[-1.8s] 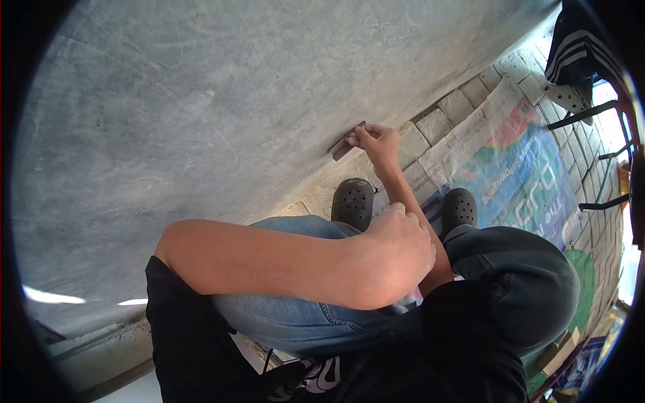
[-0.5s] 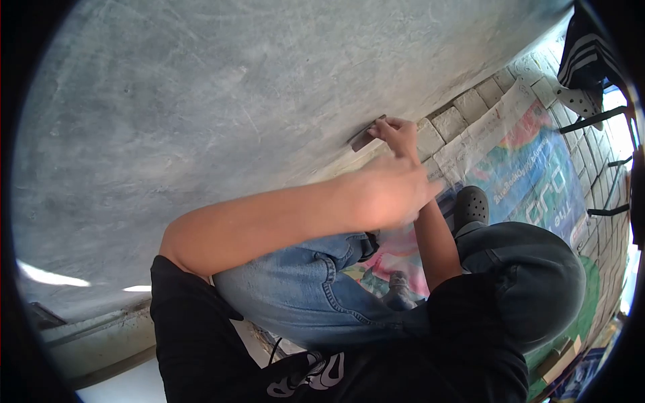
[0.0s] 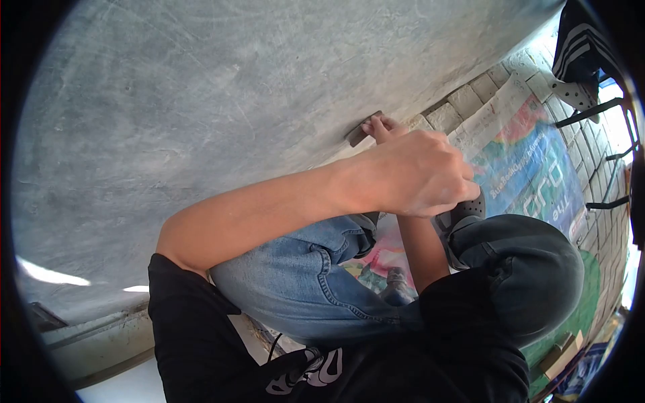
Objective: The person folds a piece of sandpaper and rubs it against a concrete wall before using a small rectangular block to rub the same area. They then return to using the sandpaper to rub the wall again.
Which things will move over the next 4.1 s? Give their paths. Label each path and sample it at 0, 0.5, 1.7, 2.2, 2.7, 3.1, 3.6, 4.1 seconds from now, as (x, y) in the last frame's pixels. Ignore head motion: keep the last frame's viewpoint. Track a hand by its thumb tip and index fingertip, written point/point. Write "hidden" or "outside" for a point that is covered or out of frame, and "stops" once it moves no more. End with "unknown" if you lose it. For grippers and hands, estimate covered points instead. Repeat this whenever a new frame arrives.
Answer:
brown sandpaper: (363, 130) (366, 127) (343, 145) (383, 125) (425, 125) (427, 105) (437, 86) hidden
left hand: (449, 197)/(459, 192) (395, 214)/(395, 192) (398, 220)/(404, 201) (358, 159)/(354, 149) (427, 90)/(425, 94) (431, 78)/(416, 68) (420, 61)/(405, 62) (389, 199)/(382, 174)
right hand: (366, 121)/(364, 122) (375, 115)/(370, 118) (352, 131)/(347, 136) (401, 111)/(392, 116) (448, 103)/(446, 107) (458, 102)/(447, 80) (453, 92)/(447, 62) unknown

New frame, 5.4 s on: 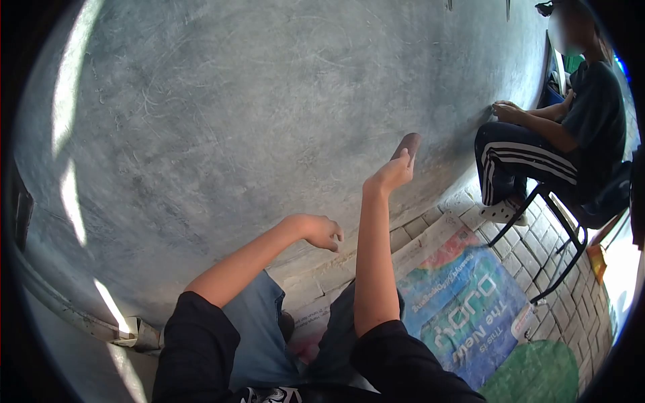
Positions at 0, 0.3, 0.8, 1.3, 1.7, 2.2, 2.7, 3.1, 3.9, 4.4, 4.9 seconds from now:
brown sandpaper: (406, 151) (364, 114) (256, 70) (272, 71) (297, 120) (336, 162) (342, 158) (341, 163) (336, 152) (334, 154) (328, 153)
left hand: (338, 253)/(338, 239) (332, 256)/(339, 240) (312, 267)/(322, 257) (280, 255)/(284, 247) (288, 256)/(292, 246) (289, 255)/(293, 245) (301, 258)/(303, 247) (297, 258)/(300, 249) stops
right hand: (407, 152)/(412, 146) (362, 127)/(378, 100) (240, 96)/(247, 63) (249, 102)/(272, 65) (271, 134)/(306, 109) (317, 162)/(345, 156) (325, 156)/(352, 150) (325, 160)/(351, 155) (306, 160)/(339, 146) (303, 162)/(337, 149) (294, 161)/(334, 146)

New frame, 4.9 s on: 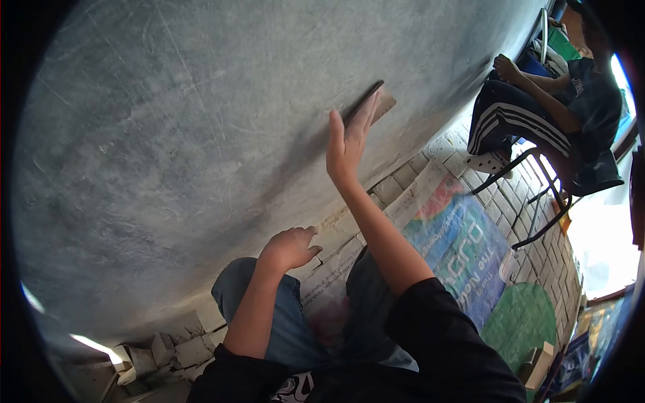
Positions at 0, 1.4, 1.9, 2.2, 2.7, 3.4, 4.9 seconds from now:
brown sandpaper: (375, 105) (326, 116) (317, 110) (320, 110) (307, 106) (370, 109) (347, 151)
left hand: (320, 251)/(312, 234) (319, 251)/(311, 233) (320, 250)/(311, 233) (319, 251)/(312, 234) (317, 250)/(310, 234) (316, 197)/(322, 181) (312, 180)/(321, 178)
right hand: (322, 116)/(376, 95) (272, 159)/(309, 111) (264, 162)/(298, 108) (272, 158)/(309, 108) (274, 156)/(290, 109) (370, 131)/(374, 113) (353, 143)/(353, 147)

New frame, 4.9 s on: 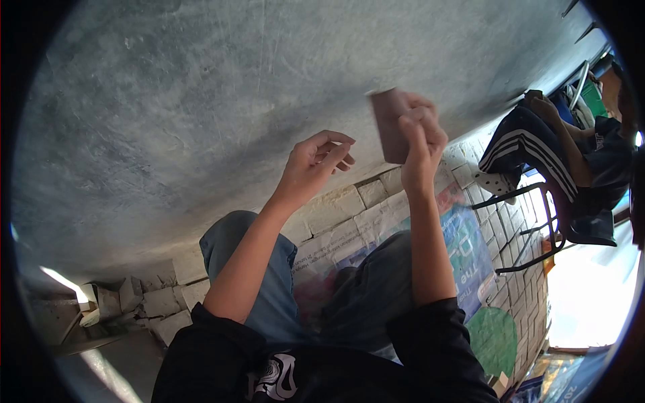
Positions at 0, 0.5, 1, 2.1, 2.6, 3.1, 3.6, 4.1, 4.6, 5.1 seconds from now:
brown sandpaper: (391, 125) (331, 130) (341, 157) (355, 82) (381, 74) (379, 77) (380, 97) (391, 92) (381, 104) (342, 152)
left hand: (347, 144)/(353, 146) (331, 132)/(337, 139) (337, 154)/(331, 154) (333, 220)/(315, 201) (335, 232)/(319, 205) (345, 237)/(331, 212) (329, 204)/(321, 186) (323, 222)/(311, 205) (343, 170)/(348, 167) (351, 163)/(341, 127)
right hand: (400, 119)/(398, 123) (350, 140)/(358, 121) (340, 165)/(352, 159) (365, 76)/(356, 92) (383, 69)/(374, 82) (379, 73)/(373, 90) (400, 90)/(391, 91) (409, 86)/(396, 97) (396, 95)/(385, 112) (349, 154)/(351, 166)

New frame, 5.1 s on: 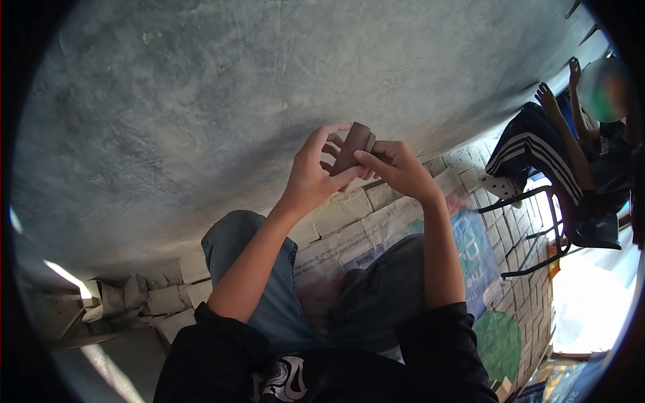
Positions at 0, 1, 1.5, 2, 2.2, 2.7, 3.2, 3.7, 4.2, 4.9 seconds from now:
left hand: (362, 164)/(352, 128) (356, 154)/(354, 131) (363, 165)/(354, 126) (365, 175)/(356, 144) (366, 169)/(355, 146) (367, 170)/(355, 149) (362, 176)/(352, 144) (361, 171)/(352, 154) (359, 170)/(352, 150) (363, 167)/(362, 149)
right hand: (359, 155)/(361, 166) (377, 143)/(368, 139) (365, 140)/(365, 146) (362, 151)/(362, 153) (372, 142)/(364, 137) (377, 143)/(371, 139) (367, 143)/(360, 140) (367, 140)/(357, 135) (365, 138)/(360, 141) (364, 139)/(370, 143)

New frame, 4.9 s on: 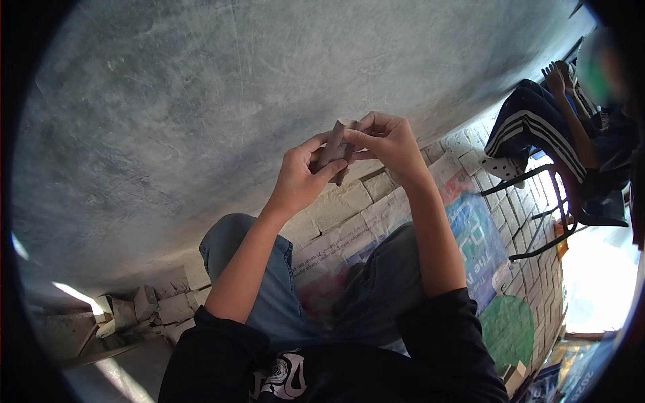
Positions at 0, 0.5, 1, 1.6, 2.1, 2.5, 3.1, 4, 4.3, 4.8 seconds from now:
left hand: (347, 161)/(345, 142) (350, 166)/(344, 142) (347, 162)/(343, 141) (350, 168)/(340, 151) (343, 167)/(344, 158) (347, 170)/(348, 162) (341, 165)/(351, 156) (336, 156)/(349, 147) (338, 149)/(348, 144) (340, 159)/(341, 152)
right hand: (345, 133)/(353, 136) (346, 133)/(352, 138) (347, 134)/(344, 135) (340, 140)/(345, 140) (339, 142)/(342, 138) (338, 143)/(342, 146) (339, 147)/(345, 148) (342, 138)/(332, 143) (343, 134)/(339, 136) (343, 138)/(342, 136)

